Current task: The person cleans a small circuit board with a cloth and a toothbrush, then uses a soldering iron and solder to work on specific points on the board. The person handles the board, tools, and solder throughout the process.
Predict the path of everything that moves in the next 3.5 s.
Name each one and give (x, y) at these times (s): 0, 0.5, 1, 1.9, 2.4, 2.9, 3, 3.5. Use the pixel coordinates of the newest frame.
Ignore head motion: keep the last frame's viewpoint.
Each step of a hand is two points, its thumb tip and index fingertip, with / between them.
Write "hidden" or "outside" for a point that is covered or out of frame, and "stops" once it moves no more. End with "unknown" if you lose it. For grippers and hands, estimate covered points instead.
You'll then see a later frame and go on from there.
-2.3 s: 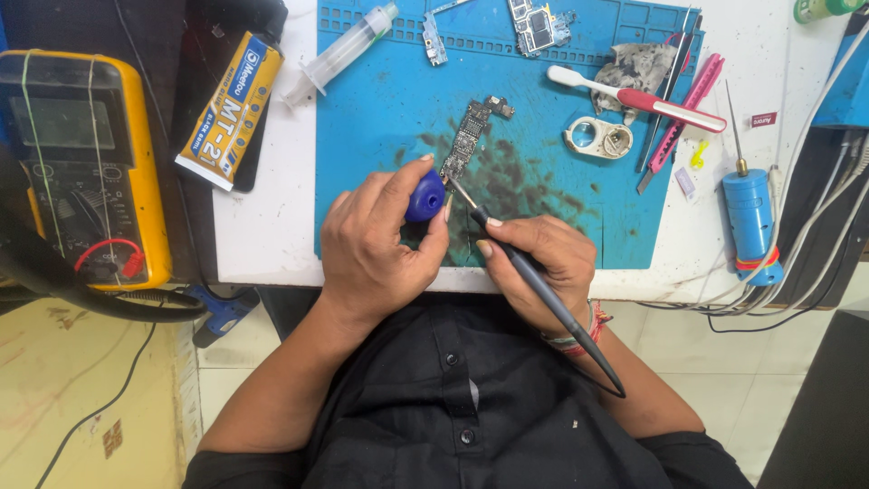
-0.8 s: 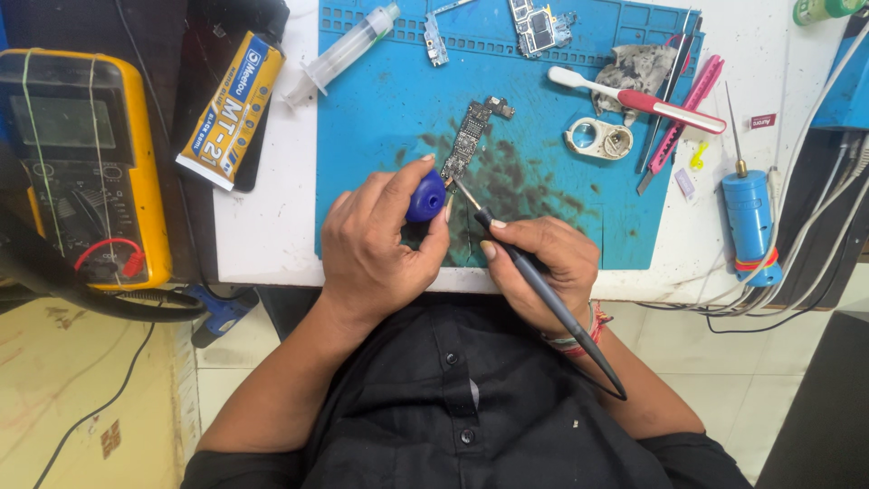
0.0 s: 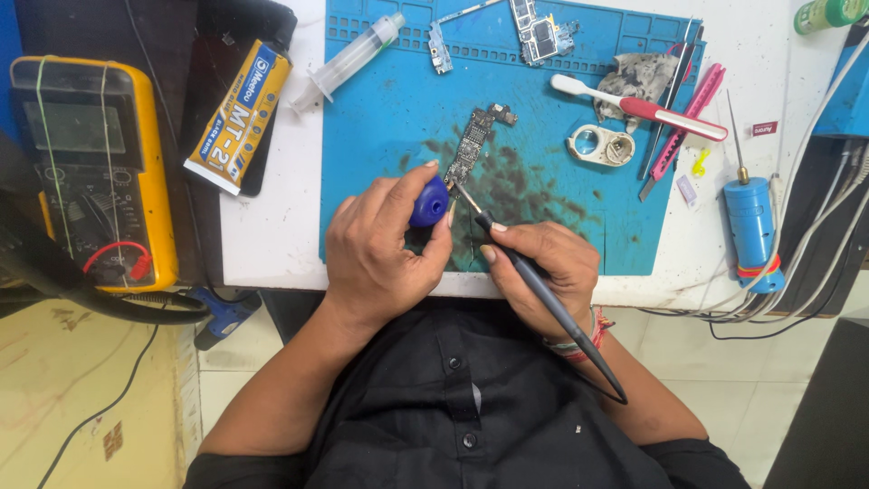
round blue desoldering wick spool: (429, 202) (429, 202) (428, 203) (428, 200) (427, 203) (375, 176) stops
left hand: (445, 217)/(434, 167) (445, 216)/(434, 166) (444, 217)/(433, 165) (444, 218)/(433, 165) (443, 218)/(432, 165) (414, 179)/(364, 118) (418, 153)/(365, 87) (468, 36)/outside
right hand: (490, 249)/(497, 228) (489, 246)/(496, 226) (489, 245)/(496, 225) (493, 245)/(500, 227) (498, 243)/(506, 224) (507, 238)/(518, 213) stops

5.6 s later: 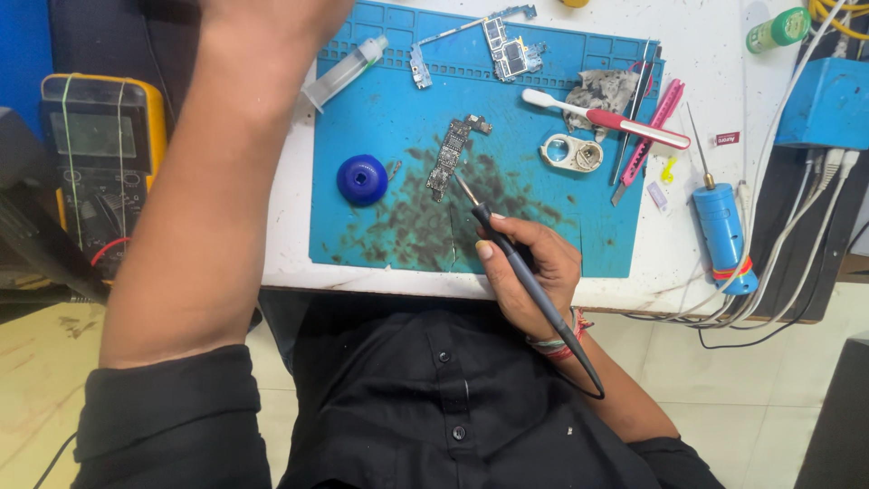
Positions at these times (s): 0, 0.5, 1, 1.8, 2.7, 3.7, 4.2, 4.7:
round blue desoldering wick spool: (361, 179) (361, 179) (369, 185) (400, 196) stops

